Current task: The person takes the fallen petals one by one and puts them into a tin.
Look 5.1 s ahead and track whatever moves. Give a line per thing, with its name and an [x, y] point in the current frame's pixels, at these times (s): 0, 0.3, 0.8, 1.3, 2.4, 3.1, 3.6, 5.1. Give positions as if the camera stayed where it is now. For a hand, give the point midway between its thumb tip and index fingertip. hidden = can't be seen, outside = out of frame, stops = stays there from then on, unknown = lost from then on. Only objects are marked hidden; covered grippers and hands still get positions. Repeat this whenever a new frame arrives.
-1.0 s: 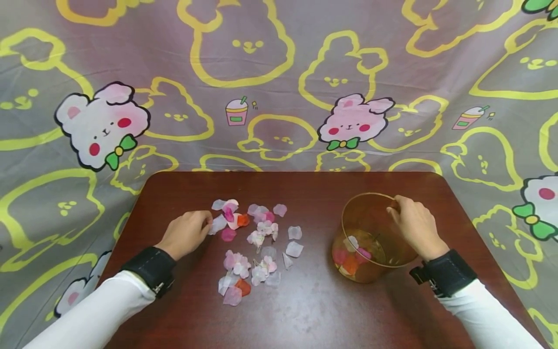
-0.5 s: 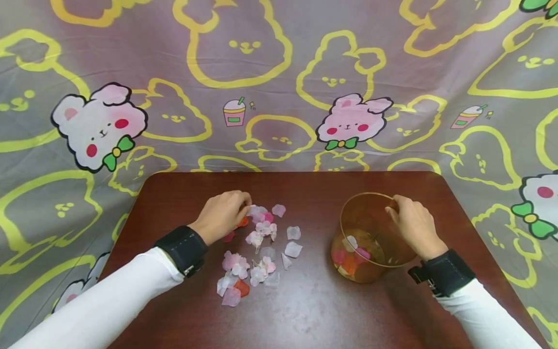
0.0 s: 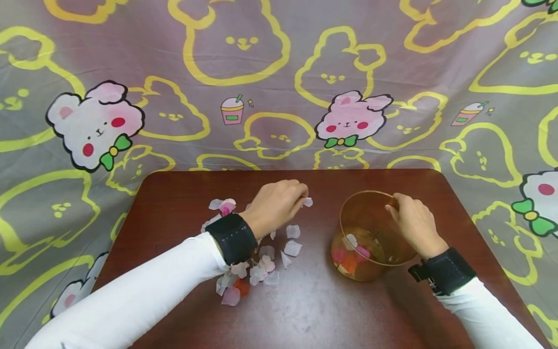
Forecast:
pale white petal: [308, 202] [338, 204] [354, 237] [342, 244] stops
pale pinkish-white petal: [208, 226] [208, 226] [208, 226] [208, 226] [208, 226] [205, 229] [201, 219] [358, 219]
left hand: [292, 199] [320, 201] [340, 228] [334, 221] [201, 215] [196, 228] [194, 219] [339, 219]

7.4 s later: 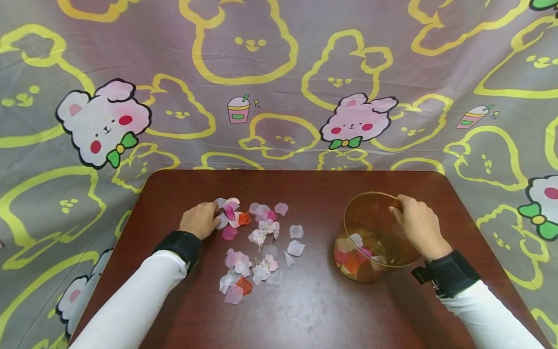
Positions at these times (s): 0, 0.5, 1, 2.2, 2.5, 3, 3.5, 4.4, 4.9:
pale lavender-white petal: [221, 222] [218, 223] [215, 209] [343, 195] [362, 214] [360, 235] [347, 249] stops
left hand: [210, 215] [205, 220] [204, 203] [325, 190] [344, 207] [346, 222] [302, 195] [213, 212] [205, 216]

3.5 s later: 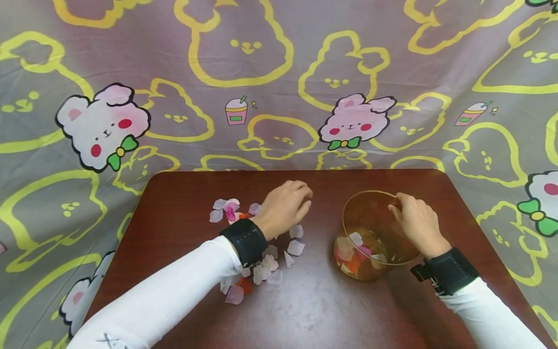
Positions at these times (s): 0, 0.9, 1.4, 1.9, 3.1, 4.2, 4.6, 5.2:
translucent white petal: [216, 216] [216, 215] [214, 217] [211, 216] [292, 181] [365, 232] [369, 273] [369, 273]
left hand: [298, 199] [210, 214] [203, 218] [200, 216] [278, 186] [338, 244] [331, 222] [236, 185]

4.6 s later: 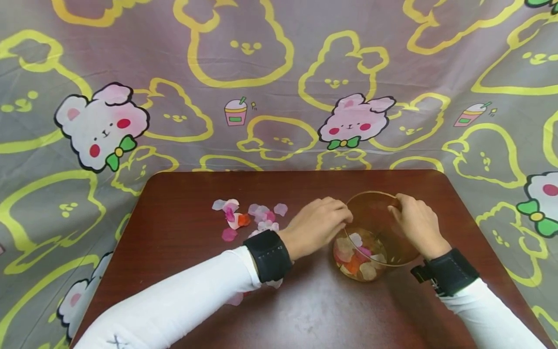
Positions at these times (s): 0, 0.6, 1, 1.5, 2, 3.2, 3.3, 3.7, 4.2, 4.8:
pale bluish-white petal: [218, 205] [221, 204] [222, 204] [211, 211] [209, 209] [324, 191] [338, 200] [369, 245] hidden hidden
left hand: [332, 222] [236, 185] [215, 202] [202, 212] [198, 210] [308, 192] [321, 200] [348, 240] [338, 235] [260, 225]

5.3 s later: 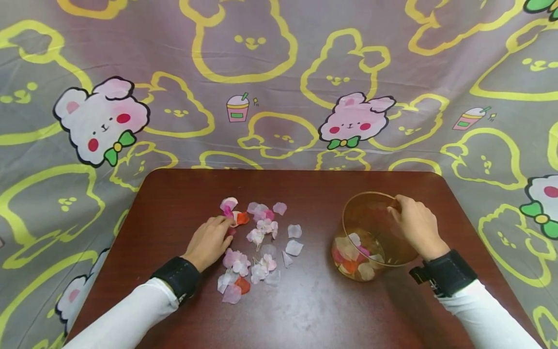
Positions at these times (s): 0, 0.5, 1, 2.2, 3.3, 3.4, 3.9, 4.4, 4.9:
deep pink petal: [230, 232] [225, 234] [228, 217] [358, 220] [359, 278] stops
left hand: [225, 229] [215, 235] [219, 217] [337, 217] [321, 220] [306, 218] [246, 214] [216, 212] [217, 217]

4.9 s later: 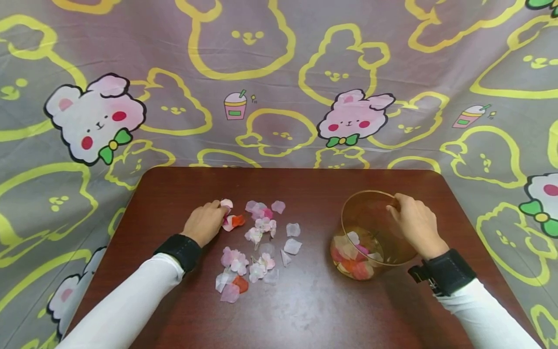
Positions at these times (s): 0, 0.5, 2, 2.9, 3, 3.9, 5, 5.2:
magenta petal: [224, 217] [222, 210] [363, 240] [363, 251] stops
light purple-pink petal: hidden [224, 208] [215, 218] [215, 218] [215, 218] [216, 216] [209, 220] [210, 219]
left hand: [216, 214] [210, 206] [343, 232] [327, 212] [314, 206] [214, 215] [200, 216] [201, 209]

